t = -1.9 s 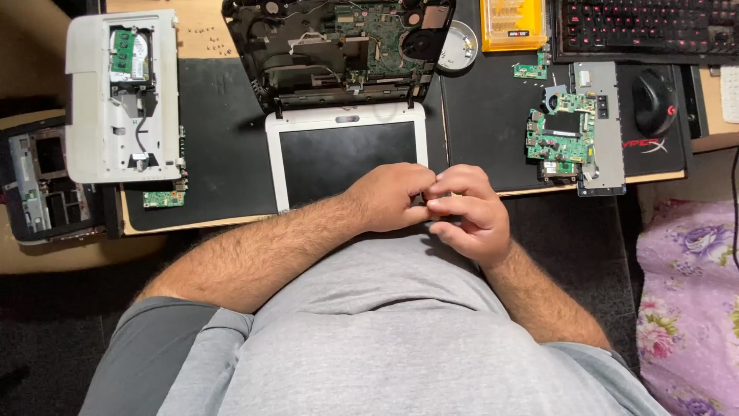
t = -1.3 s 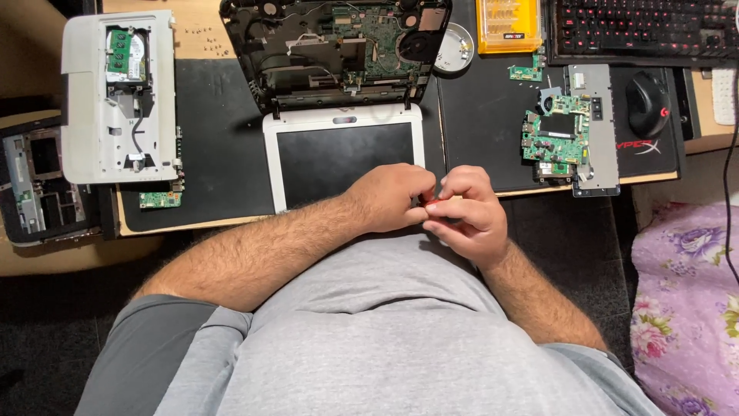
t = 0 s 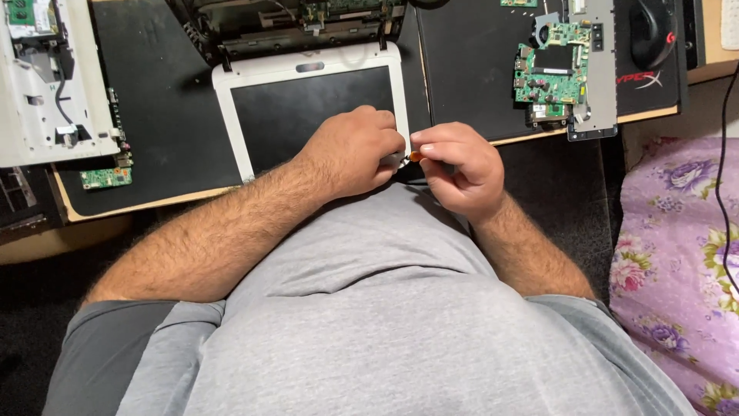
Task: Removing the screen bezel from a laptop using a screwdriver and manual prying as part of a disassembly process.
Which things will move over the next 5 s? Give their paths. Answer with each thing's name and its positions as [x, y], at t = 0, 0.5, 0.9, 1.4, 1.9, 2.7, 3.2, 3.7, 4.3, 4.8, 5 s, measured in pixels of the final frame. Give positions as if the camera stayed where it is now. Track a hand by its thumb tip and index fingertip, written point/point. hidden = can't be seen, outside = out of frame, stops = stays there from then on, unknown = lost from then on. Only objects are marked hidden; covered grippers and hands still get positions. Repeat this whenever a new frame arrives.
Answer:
orange-handled screwdriver: [417, 156] [421, 154] [456, 133] [446, 101] [437, 109] [436, 106] [438, 102] [238, 182] stops
left hand: [392, 168]/[384, 154] [402, 158]/[393, 153] [311, 119]/[305, 121] [149, 111]/[170, 109] [148, 94]/[163, 108] [151, 109]/[175, 101] [201, 100]/[190, 84] [251, 191]/[244, 179] [250, 188]/[242, 185] stops
right hand: [419, 159]/[419, 152] [430, 159]/[436, 152] [467, 135]/[483, 126] [458, 92]/[472, 77] [445, 102]/[455, 89] [440, 101]/[450, 83] [439, 101]/[451, 76] [232, 185]/[209, 177] [238, 197]/[222, 183] stops

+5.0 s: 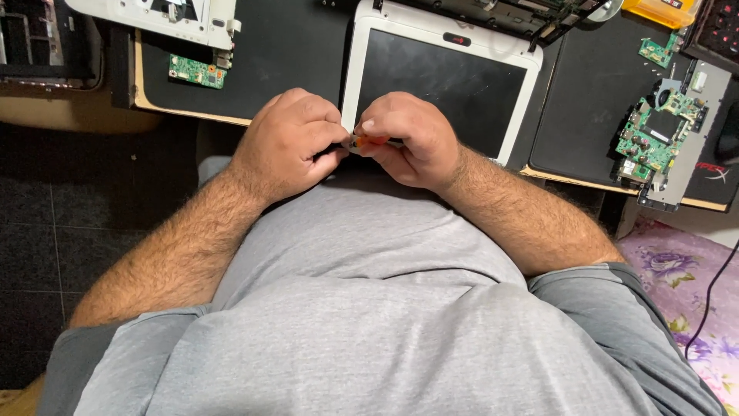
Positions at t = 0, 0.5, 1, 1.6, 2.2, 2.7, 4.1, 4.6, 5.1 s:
left hand: [344, 143]/[343, 138] [344, 143]/[341, 139] [369, 144]/[340, 161] [370, 152]/[349, 146] [375, 154]/[347, 149] [370, 156]/[343, 150] [365, 154]/[346, 163] [362, 152]/[340, 159] [365, 153]/[353, 162]
right hand: [355, 152]/[355, 130] [350, 148]/[351, 127] [361, 169]/[341, 154] [362, 170]/[331, 160] [365, 167]/[341, 163] [353, 171]/[335, 164] [365, 176]/[335, 172] [374, 165]/[338, 164] [380, 163]/[343, 164]

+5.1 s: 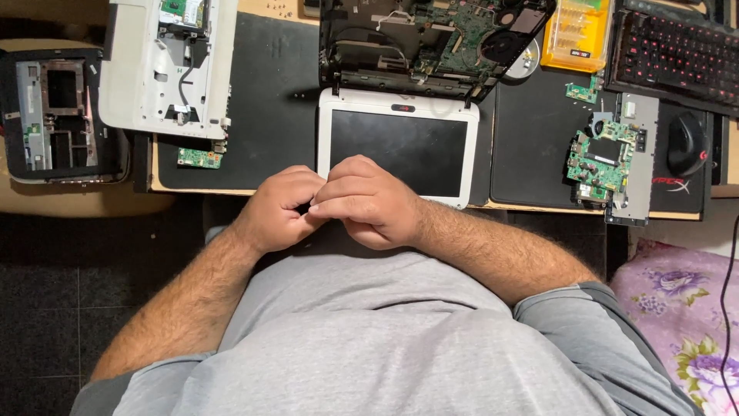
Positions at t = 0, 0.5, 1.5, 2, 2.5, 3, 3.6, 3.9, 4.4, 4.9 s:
orange-handled screwdriver: hidden hidden [341, 191] [390, 165] [478, 133] [499, 134] [519, 133] [526, 132] [505, 136] [497, 142]
left hand: [335, 204]/[326, 213] [337, 208]/[321, 192] [331, 198]/[330, 196] [306, 153]/[316, 149] [243, 124]/[263, 122] [245, 109]/[262, 111] [261, 105]/[271, 114] [254, 97]/[264, 97] [359, 191]/[374, 195] [364, 203]/[360, 205]
right hand: [340, 209]/[309, 213] [341, 199]/[310, 193] [349, 190]/[339, 185] [391, 168]/[398, 157] [487, 136]/[506, 124] [504, 135]/[524, 125] [522, 132]/[540, 116] [528, 130]/[549, 112] [497, 137]/[503, 107] [439, 211]/[443, 186]

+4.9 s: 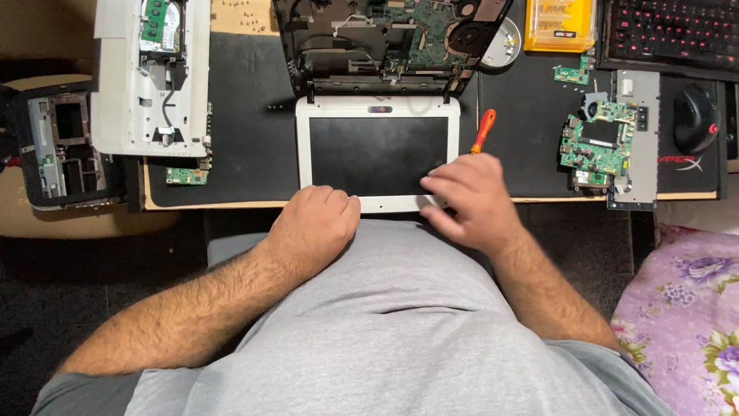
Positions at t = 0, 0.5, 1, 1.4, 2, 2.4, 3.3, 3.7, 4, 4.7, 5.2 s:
white screen bezel: [379, 155] [379, 155] [375, 156] [375, 156] [372, 155] [374, 157] [287, 179] [78, 110] [107, 65] [147, 70] [145, 61]
left hand: [349, 208]/[345, 210] [352, 200]/[350, 205] [355, 205]/[352, 207] [355, 199]/[355, 202] [355, 205]/[355, 202] [358, 212]/[356, 198] [286, 261]/[278, 235] [113, 166]/[109, 136] [163, 97]/[143, 81] [212, 106]/[188, 94] [209, 114]/[182, 85]
right hand: [421, 211]/[423, 186] [412, 213]/[417, 196] [410, 214]/[415, 195] [410, 215]/[412, 193] [410, 212]/[412, 201] [428, 213]/[426, 202] [388, 259]/[392, 222] [393, 246]/[394, 233] [405, 244]/[405, 237] [418, 232]/[416, 230] [449, 205]/[452, 207]

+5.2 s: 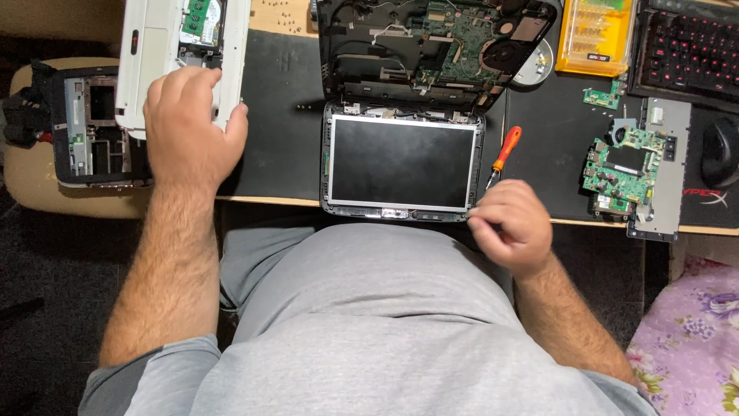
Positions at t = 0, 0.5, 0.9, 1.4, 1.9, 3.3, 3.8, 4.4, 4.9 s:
orange-handled screwdriver: [505, 153] [505, 153] [505, 153] [505, 153] [505, 153] [505, 153] [507, 152] [511, 147] [517, 123]
left hand: [240, 108]/[217, 78] [224, 239]/[212, 251] [241, 205]/[234, 203] [248, 314]/[223, 322] [317, 231]/[314, 236] [330, 174]/[332, 157] [337, 178]/[335, 156] [337, 181]/[326, 137] [344, 170]/[338, 140]
right hand: [470, 217]/[472, 219] [501, 240]/[501, 240] [478, 256]/[482, 269] [479, 259]/[481, 267] [489, 250]/[490, 257] [493, 167]/[497, 153] [491, 173]/[502, 150] [499, 160]/[512, 155] [505, 132]/[544, 107]

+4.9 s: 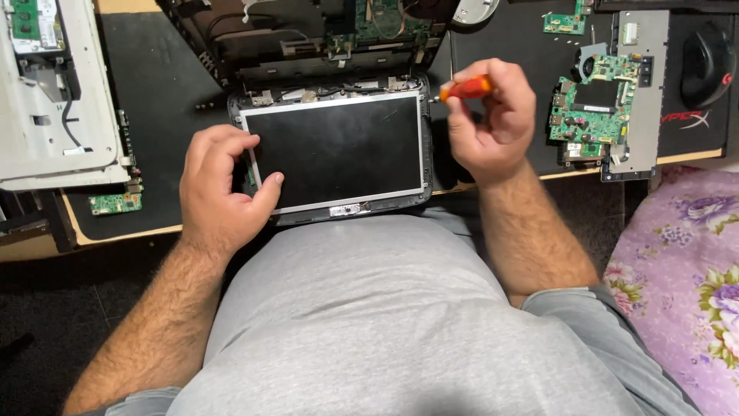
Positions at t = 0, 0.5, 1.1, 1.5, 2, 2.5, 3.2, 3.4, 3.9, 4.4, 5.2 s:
orange-handled screwdriver: [464, 90] [450, 90] [441, 96] [441, 93] [450, 98] [449, 99] [453, 103] [454, 102] [453, 92] [460, 86] [457, 84]
left hand: [275, 175]/[255, 142] [277, 172]/[258, 144] [284, 173]/[264, 148] [293, 175]/[274, 146] [441, 120]/[451, 83] [445, 106]/[440, 84] [438, 102]/[435, 97] [444, 102]/[434, 96] [446, 107]/[445, 86] [430, 119]/[430, 80] [421, 105]/[408, 107]
right hand: [454, 97]/[494, 66] [444, 95]/[464, 77] [440, 101]/[445, 85] [467, 93]/[443, 83] [469, 103]/[452, 86] [453, 108]/[442, 93] [443, 114]/[449, 80] [438, 102]/[454, 76] [446, 95]/[462, 72] [449, 90]/[466, 57] [442, 94]/[477, 52]

